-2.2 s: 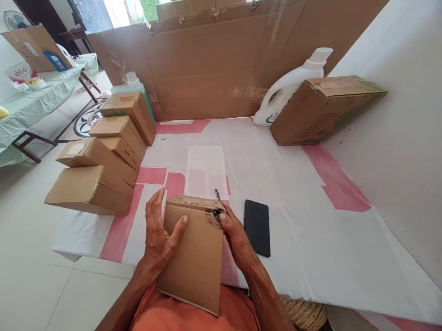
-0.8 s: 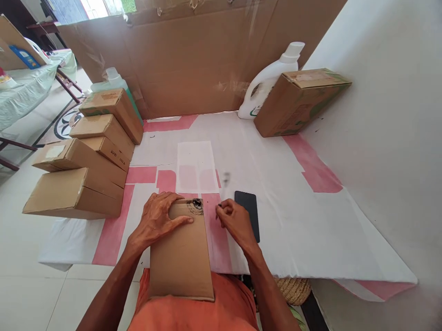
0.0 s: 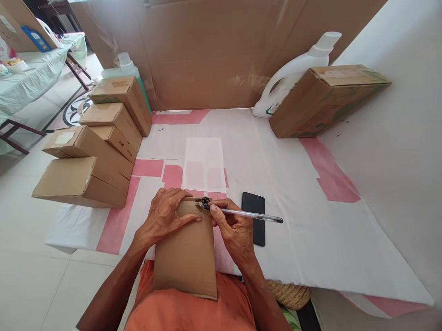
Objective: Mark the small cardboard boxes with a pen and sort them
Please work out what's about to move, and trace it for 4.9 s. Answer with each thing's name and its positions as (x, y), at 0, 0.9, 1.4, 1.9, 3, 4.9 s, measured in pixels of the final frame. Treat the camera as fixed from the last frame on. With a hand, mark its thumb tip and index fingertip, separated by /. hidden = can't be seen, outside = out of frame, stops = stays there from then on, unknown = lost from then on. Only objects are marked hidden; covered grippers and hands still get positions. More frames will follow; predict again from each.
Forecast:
small cardboard box with scribbled corner: (185, 250) (190, 249) (189, 249) (189, 248) (178, 255) (171, 228)
pen with black grip: (240, 213) (221, 197) (222, 204) stops
black smartphone: (254, 217) (254, 217) (252, 216) (268, 227) (209, 231) (250, 218)
left hand: (199, 216)/(192, 202) (194, 212)/(189, 199) (195, 211)/(189, 198) (195, 211)/(188, 199) (185, 206)/(186, 199) (152, 211)/(165, 205)
right hand: (211, 205)/(207, 209) (219, 208)/(221, 208) (241, 221)/(256, 222) (258, 238)/(242, 218) (223, 217)/(192, 223) (191, 264)/(199, 208)

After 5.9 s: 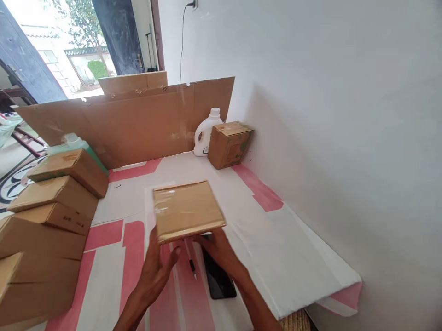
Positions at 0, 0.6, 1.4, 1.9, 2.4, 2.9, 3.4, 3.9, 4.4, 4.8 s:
small cardboard box with scribbled corner: (188, 211) (250, 162) hidden hidden (245, 161) stops
small cardboard box with torn, blackened corner: (35, 292) (35, 292) (35, 292) (35, 292) (152, 233) (147, 234) (151, 235) (129, 270) (127, 272) (136, 316)
left hand: (177, 246)/(167, 223) (248, 182)/(227, 168) (165, 231)/(159, 212) outside/(2, 317) (121, 305)/(122, 272) (122, 278)/(125, 259) (116, 291)/(117, 252) (49, 283)/(83, 255) (85, 266)/(96, 249) (105, 263)/(124, 251)
right hand: (191, 234)/(192, 221) (252, 177)/(255, 176) unknown

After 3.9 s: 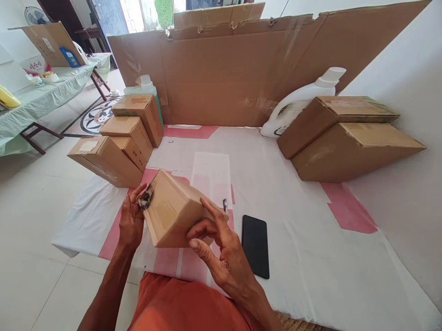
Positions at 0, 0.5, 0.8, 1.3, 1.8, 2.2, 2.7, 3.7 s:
small cardboard box with torn, blackened corner: (181, 211) (178, 212) (185, 245) (208, 282) (188, 284) (196, 279) (218, 288) (213, 297)
pen with black grip: (225, 205) (225, 205) (225, 205) (225, 205) (225, 205) (225, 205) (227, 212) (269, 284)
left hand: (128, 193)/(147, 185) (155, 193)/(161, 184) (172, 197)/(184, 195) (200, 245)/(210, 228) (176, 236)/(179, 223) (185, 238)/(186, 225) (202, 255)/(201, 226) (195, 245)/(206, 237)
right hand: (192, 238)/(199, 199) (207, 205)/(203, 200) (224, 245)/(212, 249) (204, 239)/(215, 218) (183, 239)/(194, 232) (244, 217)/(232, 213) (228, 227)/(234, 239) (234, 257)/(218, 248)

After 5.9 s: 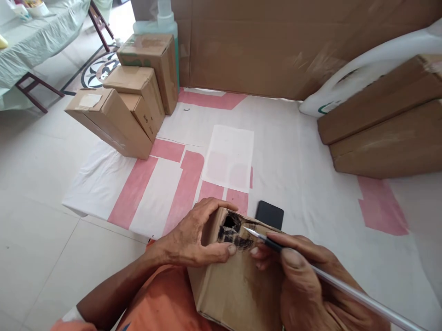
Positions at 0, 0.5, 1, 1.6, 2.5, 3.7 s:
small cardboard box with torn, blackened corner: (235, 276) (233, 283) (237, 279) (225, 270) (232, 272) (207, 265)
black smartphone: (269, 217) (269, 217) (269, 217) (269, 217) (267, 227) (280, 296)
left hand: (237, 255)/(238, 211) (235, 261)/(240, 218) (235, 261)/(237, 217) (214, 242)/(210, 207) (219, 237)/(216, 205) (228, 241)/(225, 207)
right hand: (281, 245)/(270, 234) (247, 252)/(247, 250) (264, 247)/(264, 254) (234, 205)/(237, 208) (259, 224)/(259, 222) (311, 258)/(242, 262)

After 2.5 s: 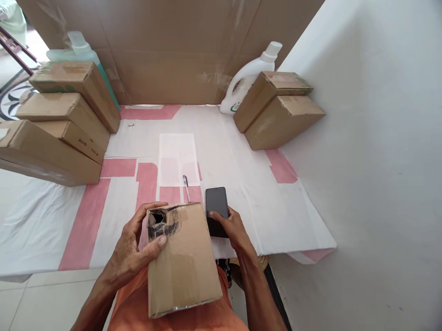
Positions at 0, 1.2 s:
small cardboard box with torn, blackened corner: (182, 259) (160, 263)
right hand: (210, 210)/(212, 209) (213, 220)/(172, 244)

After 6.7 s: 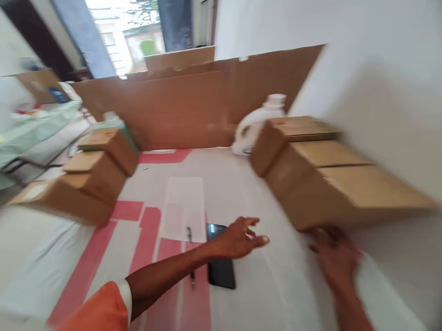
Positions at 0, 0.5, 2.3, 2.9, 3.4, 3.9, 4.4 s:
narrow cardboard box with white label: (61, 202) (61, 202) (122, 245) (120, 249) (100, 274) (122, 260) (120, 322)
left hand: (270, 239)/(259, 220) outside unknown

